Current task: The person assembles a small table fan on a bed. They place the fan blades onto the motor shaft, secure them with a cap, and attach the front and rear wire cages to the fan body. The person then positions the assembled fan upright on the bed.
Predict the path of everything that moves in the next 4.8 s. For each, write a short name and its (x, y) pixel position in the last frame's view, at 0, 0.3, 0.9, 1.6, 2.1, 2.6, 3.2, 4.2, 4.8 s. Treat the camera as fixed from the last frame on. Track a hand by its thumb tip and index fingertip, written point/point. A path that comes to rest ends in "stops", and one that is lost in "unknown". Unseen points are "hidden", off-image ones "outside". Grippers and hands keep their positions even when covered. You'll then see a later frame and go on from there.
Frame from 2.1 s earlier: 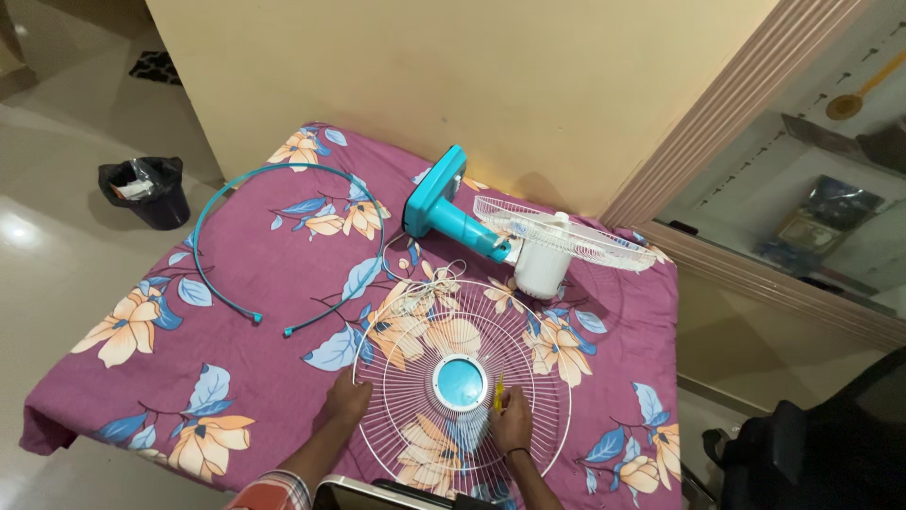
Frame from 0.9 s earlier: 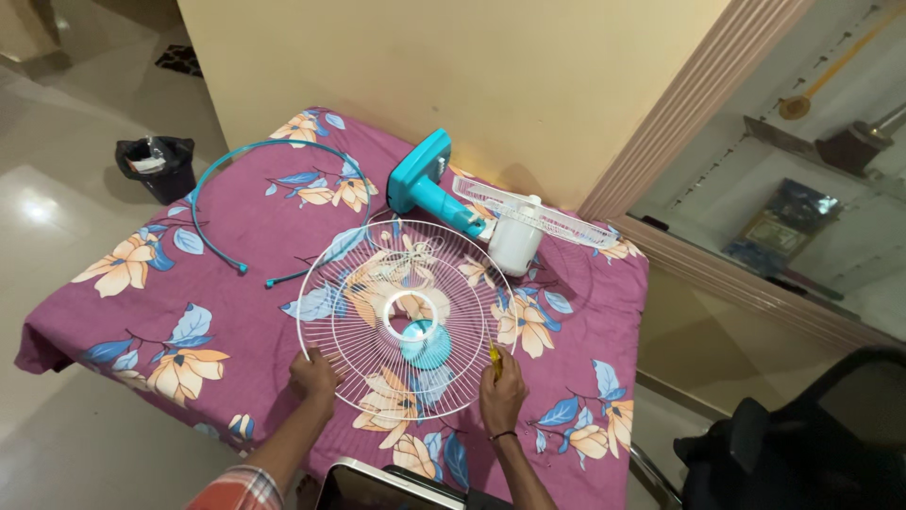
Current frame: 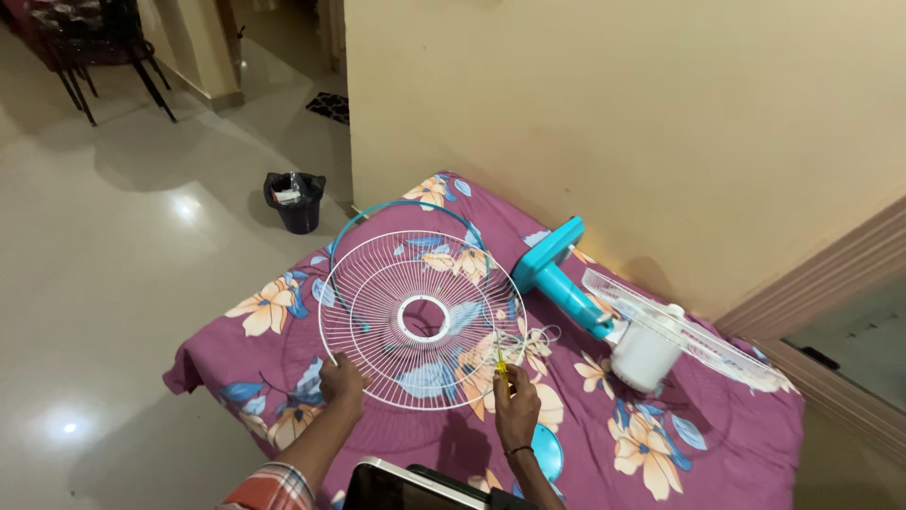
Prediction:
white wire front fan cage: (422, 319) (418, 285) (420, 273) (422, 268) (425, 269) (415, 273) stops
yellow-handled screwdriver: (501, 366) (485, 340) (478, 324) (448, 299) (434, 291) stops
round blue cover plate: (542, 453) (542, 453) (542, 453) (542, 453) (542, 453) (542, 453) (542, 453) (538, 467) (522, 460)
left hand: (337, 350)/(344, 359) (347, 309)/(354, 318) (362, 305)/(370, 311) (359, 285)/(350, 273) (393, 292)/(393, 283) (411, 298)/(411, 285) (470, 344)/(471, 328) (567, 505)/(569, 477) (523, 484)/(508, 447)
right hand: (497, 375)/(506, 366) (484, 350)/(490, 344) (480, 333)/(486, 336) (456, 310)/(454, 306) (434, 314)/(431, 300) (457, 314)/(458, 300) (533, 385)/(537, 372) outside outside

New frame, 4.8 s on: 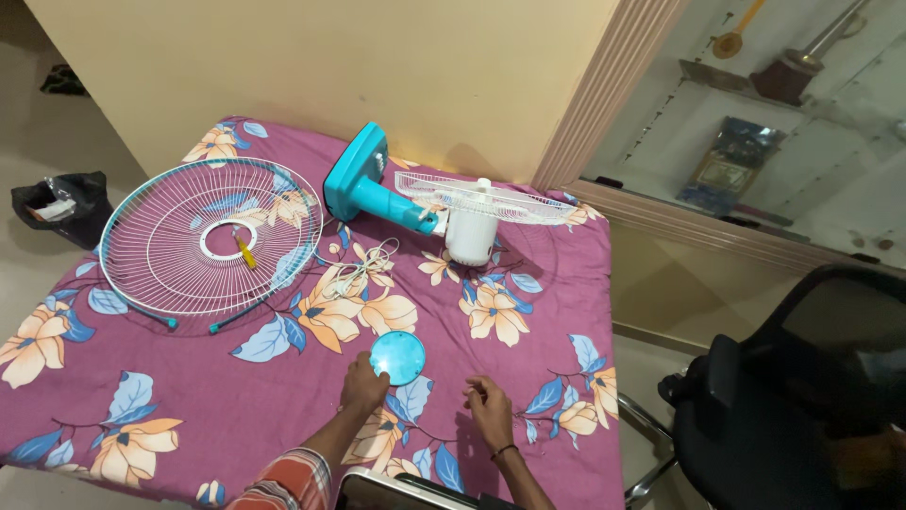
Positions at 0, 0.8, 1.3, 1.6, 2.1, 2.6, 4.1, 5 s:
round blue cover plate: (398, 358) (384, 320) (233, 250) (190, 258) (179, 257) (185, 255) (176, 265) (176, 265)
left hand: (386, 374)/(367, 351) (364, 330)/(362, 324) (230, 270)/(216, 266) (194, 272)/(176, 273) (191, 277)/(184, 275) (197, 276)/(186, 275) (412, 286)/(413, 277) (385, 264)/(382, 253)
right hand: (474, 391)/(470, 379) (427, 338)/(424, 330) (333, 296)/(329, 288) (306, 279)/(304, 273) (303, 267)/(299, 260) (266, 264)/(261, 260) (504, 329)/(504, 320) (550, 196)/(562, 239)

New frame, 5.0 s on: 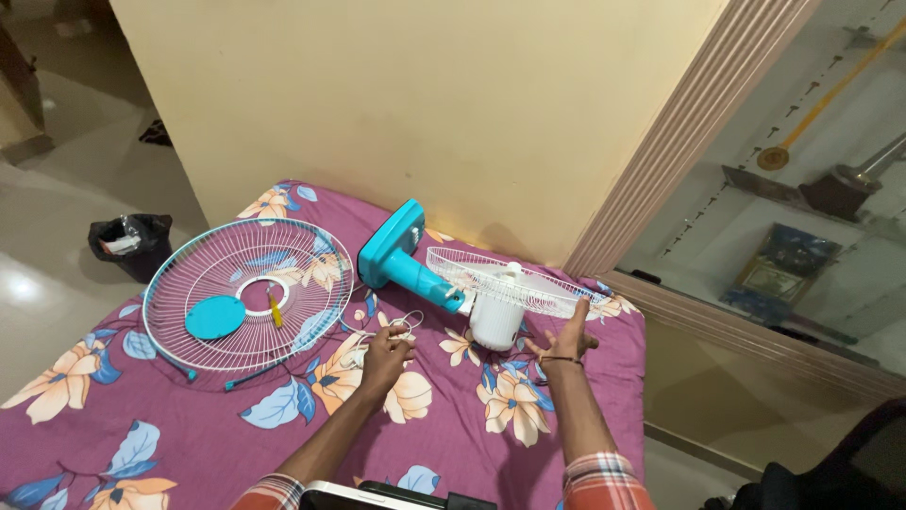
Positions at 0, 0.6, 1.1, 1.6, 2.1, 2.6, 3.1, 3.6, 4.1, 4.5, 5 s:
teal table fan body with rear cage: (469, 295) (468, 300) (472, 312) (468, 329) (470, 326) (464, 324) (455, 327) (458, 325) (455, 340) (457, 368) (439, 383)
translucent three-blade fan propeller: hidden (509, 286) (509, 304) (503, 324) (506, 320) (505, 318) (491, 320) (496, 318) (495, 326) (496, 350) (482, 371)
white blade locking cap: (514, 268) (514, 268) (509, 294) (502, 316) (507, 313) (511, 316) (499, 319) (502, 314) (501, 321) (501, 342) (485, 362)
left hand: (405, 344)/(405, 330) (414, 337)/(416, 327) (421, 322)/(417, 318) (422, 374)/(421, 362) (381, 344)/(371, 333) (354, 305)/(340, 283) (370, 282)/(349, 259) (367, 294)/(351, 281) (358, 327)/(332, 304) (349, 368)/(325, 356) (324, 391)/(294, 379)
right hand: (584, 296)/(594, 340) (546, 304)/(544, 322) (546, 375)/(550, 379) (535, 425)/(537, 411) (549, 421)/(552, 419) (556, 416)/(545, 414) (531, 416)/(527, 417) (509, 423)/(509, 415) (523, 439)/(544, 424) (535, 473)/(547, 450) (520, 498)/(539, 465)

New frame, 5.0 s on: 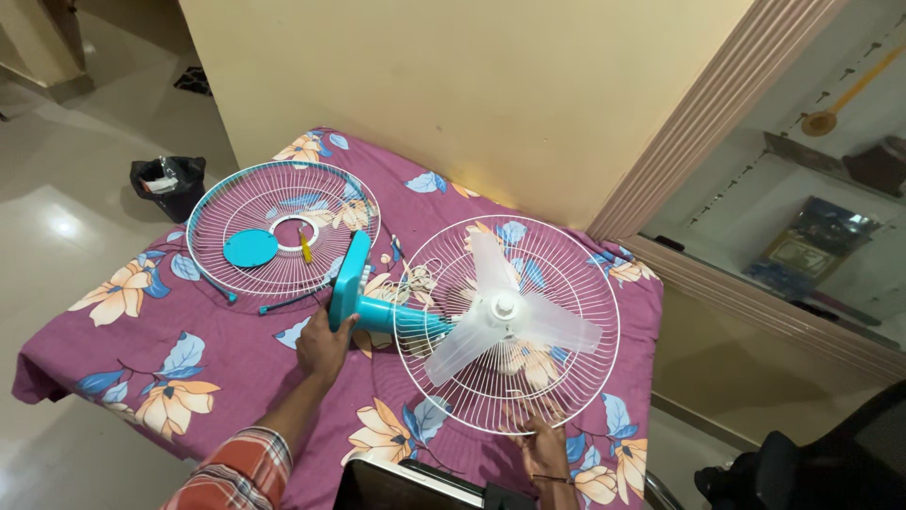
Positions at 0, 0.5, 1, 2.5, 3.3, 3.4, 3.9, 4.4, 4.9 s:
teal table fan body with rear cage: (460, 320) (456, 330) (452, 351) stops
translucent three-blade fan propeller: (501, 310) (498, 328) (492, 358) (495, 356) (496, 354) (494, 351) stops
white blade locking cap: (504, 306) (502, 325) (493, 364) (498, 363) (500, 363) (497, 359) stops
left hand: (357, 315)/(331, 305) (366, 336)/(310, 324) (443, 371)/(412, 329) (477, 364)/(471, 312) (478, 363)/(470, 313) (479, 362)/(471, 312) (477, 363)/(466, 309) (476, 366)/(466, 313) (473, 366)/(460, 315)
right hand: (529, 424)/(548, 400) (520, 440)/(537, 417) (517, 454)/(522, 441) (494, 366)/(501, 354) (485, 359)/(512, 356) (485, 360)/(510, 354) (488, 357)/(496, 355) (486, 357)/(513, 362) (486, 362)/(497, 363)

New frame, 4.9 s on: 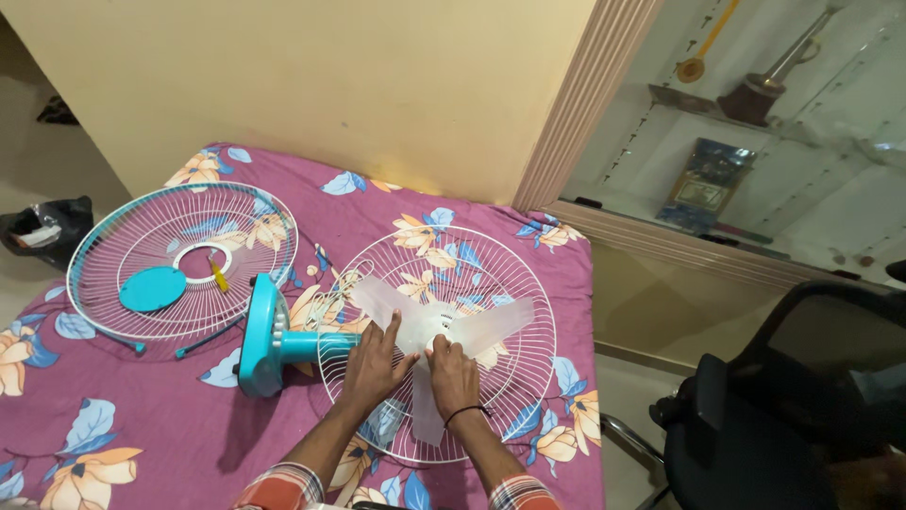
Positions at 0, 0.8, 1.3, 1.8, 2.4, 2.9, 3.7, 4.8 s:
translucent three-blade fan propeller: (435, 333) (440, 342) (437, 339) (435, 338) (439, 334) (437, 329) (434, 309) (439, 304)
white blade locking cap: (437, 341) (440, 349) (435, 347) (435, 344) (442, 337) (440, 328) (435, 298) (435, 297)
left hand: (416, 357)/(393, 309) (419, 359)/(392, 318) (448, 343)/(440, 381) (456, 346)/(427, 355) (460, 342)/(427, 348) (456, 328)/(426, 334) (450, 303)/(421, 298) (451, 293)/(423, 309)
right hand: (427, 351)/(439, 349) (476, 349)/(496, 320) (476, 336)/(482, 323) (469, 373)/(477, 377) (452, 379)/(455, 387) (443, 369)/(448, 380) (452, 337)/(458, 345) (479, 303)/(484, 307)

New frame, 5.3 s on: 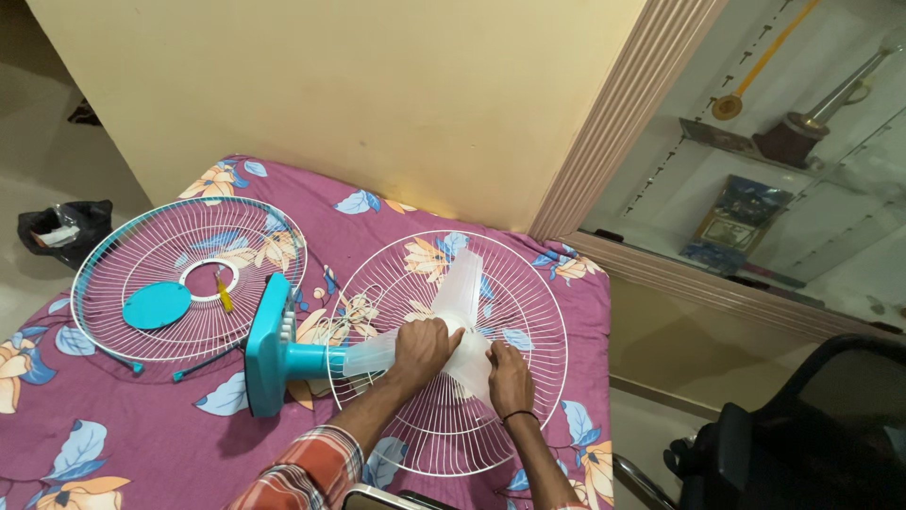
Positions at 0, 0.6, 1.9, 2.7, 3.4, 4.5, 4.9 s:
left hand: (464, 331)/(436, 342) (457, 345)/(435, 332) (456, 329)/(446, 330) (447, 338)/(458, 326) (460, 323)/(441, 327) (445, 309)/(436, 319) (459, 326)/(451, 320)

